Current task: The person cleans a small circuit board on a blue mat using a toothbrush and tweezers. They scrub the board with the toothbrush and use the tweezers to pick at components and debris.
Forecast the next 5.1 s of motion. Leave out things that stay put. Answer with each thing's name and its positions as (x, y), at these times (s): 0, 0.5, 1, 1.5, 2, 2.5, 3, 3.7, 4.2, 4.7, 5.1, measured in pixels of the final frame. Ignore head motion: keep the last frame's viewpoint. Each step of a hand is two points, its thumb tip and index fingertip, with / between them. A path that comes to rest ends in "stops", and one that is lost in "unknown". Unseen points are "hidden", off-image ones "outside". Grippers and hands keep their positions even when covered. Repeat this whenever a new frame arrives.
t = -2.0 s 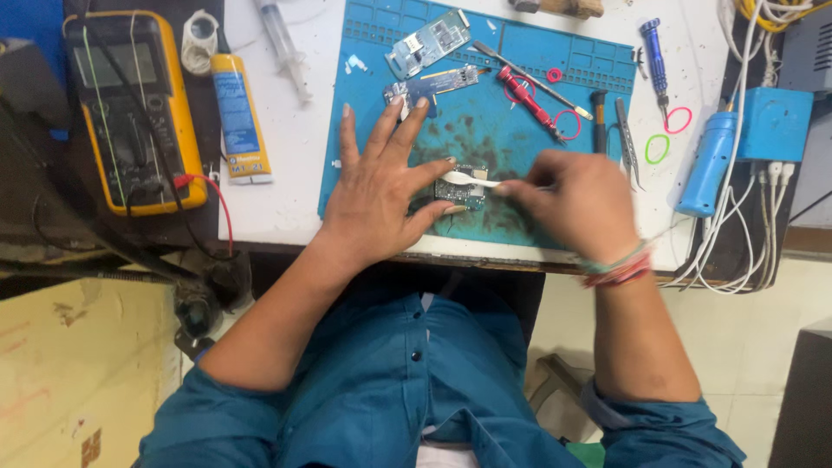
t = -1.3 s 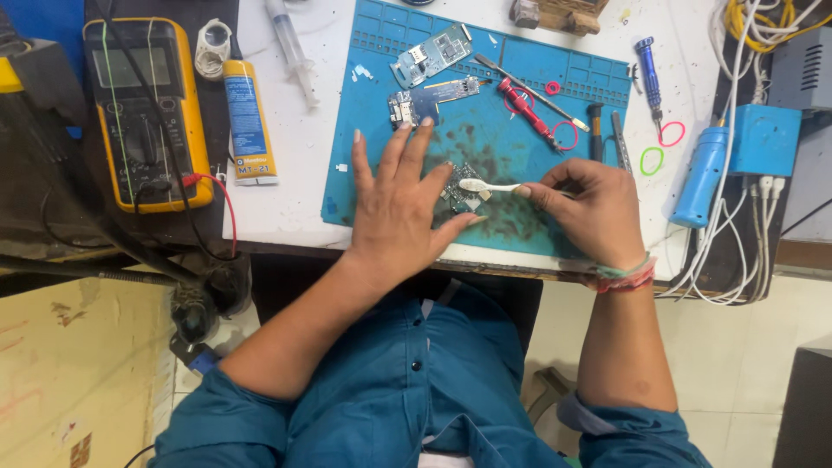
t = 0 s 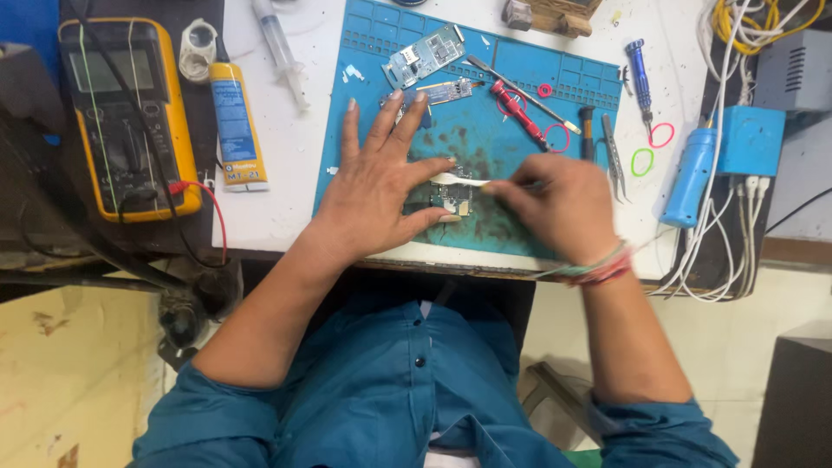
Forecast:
white and yellow toothbrush: (481, 183) (502, 193) (498, 181) (500, 174) (496, 179) (486, 178) (478, 180) (486, 182) (483, 177) (489, 188) (490, 189)
right hand: (495, 189)/(523, 187) (507, 199)/(533, 201) (496, 188)/(524, 188) (500, 180)/(532, 182) (499, 183)/(530, 185) (494, 186)/(523, 186) (489, 188)/(519, 190) (494, 189)/(523, 191) (494, 185)/(523, 187) (501, 192)/(529, 194) (500, 194)/(529, 194)

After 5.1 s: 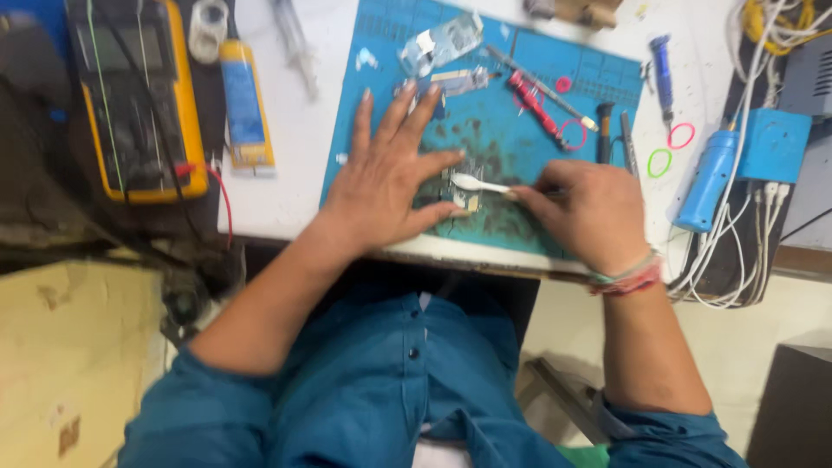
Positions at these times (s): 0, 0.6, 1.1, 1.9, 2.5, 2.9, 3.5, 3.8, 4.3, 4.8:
white and yellow toothbrush: (504, 190) (506, 177) (515, 184) (493, 177) (627, 136) (628, 111) stops
curved metal tweezers: (629, 148) (629, 148) (629, 148) (629, 148) (627, 153) (625, 155) (531, 169) (509, 164) (501, 160) (503, 162)
left hand: (460, 216)/(458, 157) (459, 216)/(454, 158) (459, 214)/(456, 156) (459, 216)/(435, 157) (457, 213)/(447, 148) (456, 215)/(448, 157) (452, 217)/(445, 161) stops
right hand: (514, 195)/(544, 196) (513, 184)/(547, 186) (512, 189)/(543, 194) (508, 185)/(537, 188) (635, 138)/(646, 153) (617, 174)/(634, 166) (520, 167)/(531, 158) (496, 163)/(504, 159) stops

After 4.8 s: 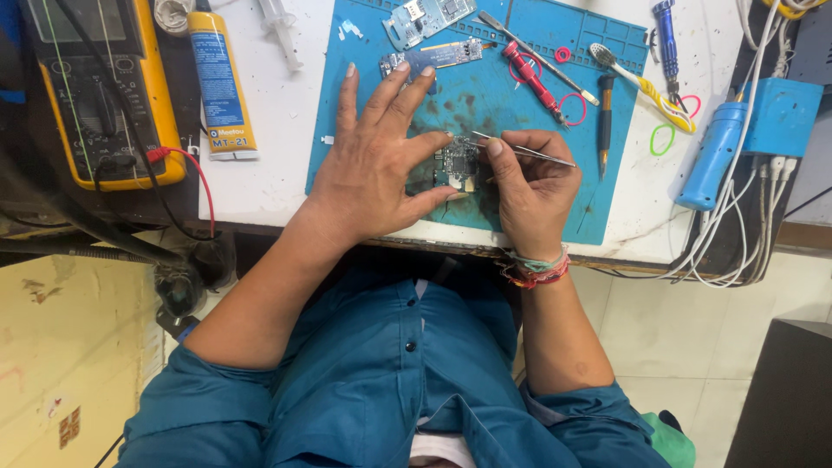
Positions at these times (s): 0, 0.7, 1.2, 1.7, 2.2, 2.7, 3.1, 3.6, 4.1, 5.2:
small dark square circuit board: (455, 165) (428, 115) (459, 151) (446, 160) stops
curved metal tweezers: (524, 149) (560, 145) (543, 147) (510, 150) (501, 161) (498, 162) (498, 163) (503, 160) (503, 160) (519, 152)
left hand: (456, 197)/(444, 139) (409, 115)/(406, 115) (456, 176)/(451, 155) (452, 194)/(441, 132) (448, 188)/(438, 130) (449, 189)/(438, 132) (449, 188)/(435, 133) (450, 189)/(438, 131) (455, 189)/(440, 130) (449, 188)/(446, 131)
right hand: (497, 145)/(506, 140) (559, 134)/(549, 118) (532, 138)/(529, 118) (488, 144)/(494, 127) (475, 150)/(480, 139) (475, 153)/(478, 141) (476, 154)/(480, 142) (480, 151)/(484, 140) (477, 153)/(481, 140) (498, 144)/(501, 131)

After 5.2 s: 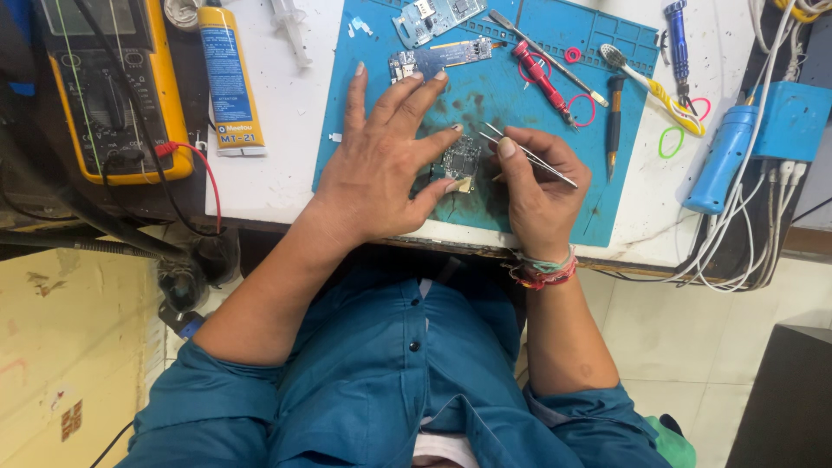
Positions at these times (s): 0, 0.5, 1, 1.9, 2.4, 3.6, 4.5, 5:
right hand: (507, 146)/(510, 133) (499, 148)/(502, 142) stops

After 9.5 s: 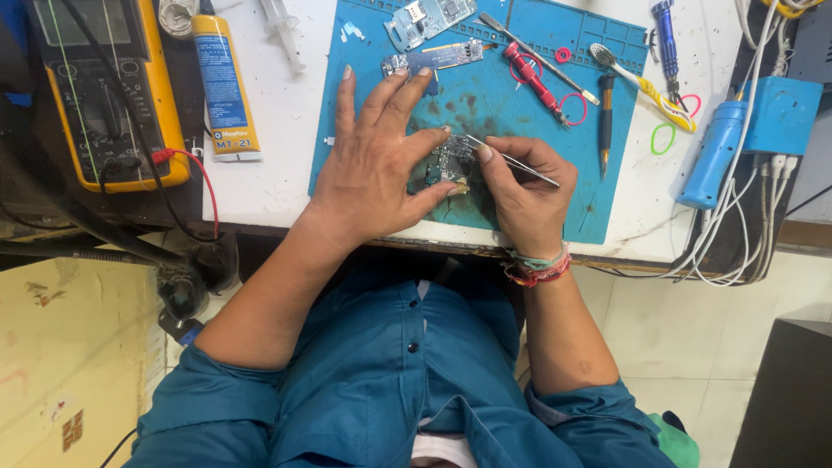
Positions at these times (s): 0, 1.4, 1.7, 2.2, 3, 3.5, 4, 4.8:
curved metal tweezers: (514, 161) (512, 162) (513, 162) (511, 162) (512, 163) (510, 162) (535, 152) (508, 152)
left hand: (457, 192)/(443, 133) (459, 194)/(445, 135) (458, 192)/(444, 134) (458, 192)/(443, 136) (458, 193)/(444, 135) (458, 193)/(444, 135) (461, 194)/(436, 128) (448, 177)/(444, 132)
right hand: (486, 151)/(489, 144) (486, 153)/(488, 144) (487, 152)/(489, 144) (487, 153)/(489, 143) (486, 152)/(487, 145) (486, 152)/(487, 143) (511, 142)/(520, 128) (490, 141)/(497, 127)

